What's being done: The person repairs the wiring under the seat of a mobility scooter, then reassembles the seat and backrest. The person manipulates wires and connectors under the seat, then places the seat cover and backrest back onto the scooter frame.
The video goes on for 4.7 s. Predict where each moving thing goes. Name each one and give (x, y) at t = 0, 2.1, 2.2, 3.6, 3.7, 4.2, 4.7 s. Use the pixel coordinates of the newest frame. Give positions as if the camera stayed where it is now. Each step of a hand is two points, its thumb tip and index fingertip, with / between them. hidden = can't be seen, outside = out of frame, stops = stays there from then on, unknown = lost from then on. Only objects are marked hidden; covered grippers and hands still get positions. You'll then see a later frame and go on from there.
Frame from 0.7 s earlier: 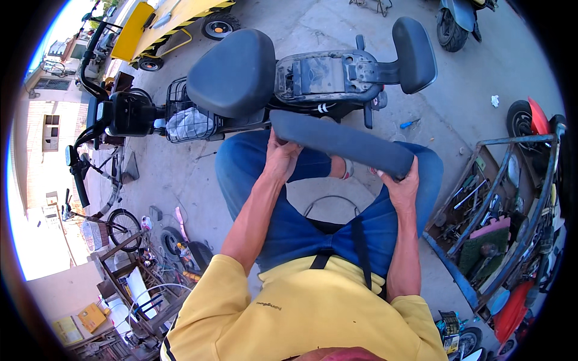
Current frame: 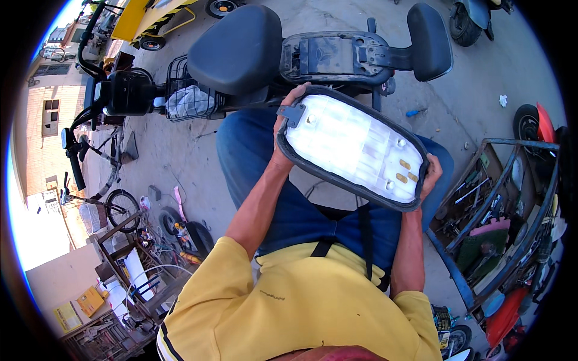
dark gray rectangular seat cushion: (352, 147) (365, 120) (365, 114) (346, 57) stops
left hand: (311, 122)/(301, 88) (319, 116)/(306, 90) (316, 114)/(306, 92) (346, 43)/(327, 20) (345, 45)/(326, 22) (341, 47)/(323, 24) (345, 48)/(328, 23)
right hand: (415, 164)/(431, 156) (396, 157)/(412, 145) (394, 156)/(410, 145) (368, 47)/(383, 34) (367, 46)/(379, 32) (369, 39)/(374, 26) (371, 35)/(368, 29)

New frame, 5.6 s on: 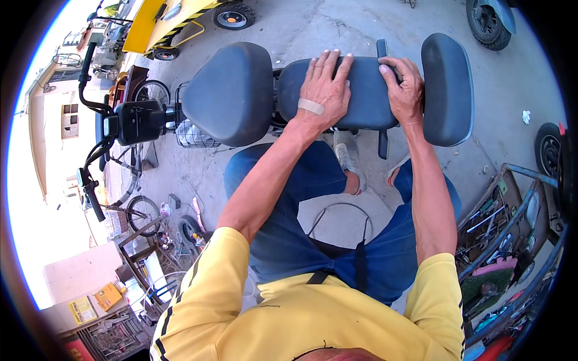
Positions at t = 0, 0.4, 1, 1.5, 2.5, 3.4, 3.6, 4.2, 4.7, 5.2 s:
dark gray rectangular seat cushion: (349, 92) (344, 92) (340, 89) (345, 88) (343, 94) (343, 93) (343, 94) (344, 95) (334, 94) (342, 95)
left hand: (348, 82)/(346, 55) (374, 91)/(374, 71) (373, 94)/(370, 77) (371, 92)/(366, 80) (379, 58)/(371, 52) (319, 53)/(317, 55) (316, 54)/(314, 57) (294, 73)/(293, 75) (329, 103)/(326, 100) (336, 113)/(333, 110)
right hand: (384, 67)/(383, 62) (371, 75)/(391, 51) (340, 76)/(383, 53) (345, 85)/(378, 60) (389, 81)/(405, 53) (373, 82)/(385, 56) (372, 78)/(386, 53) (374, 74)/(386, 55) (361, 74)/(362, 51) outside

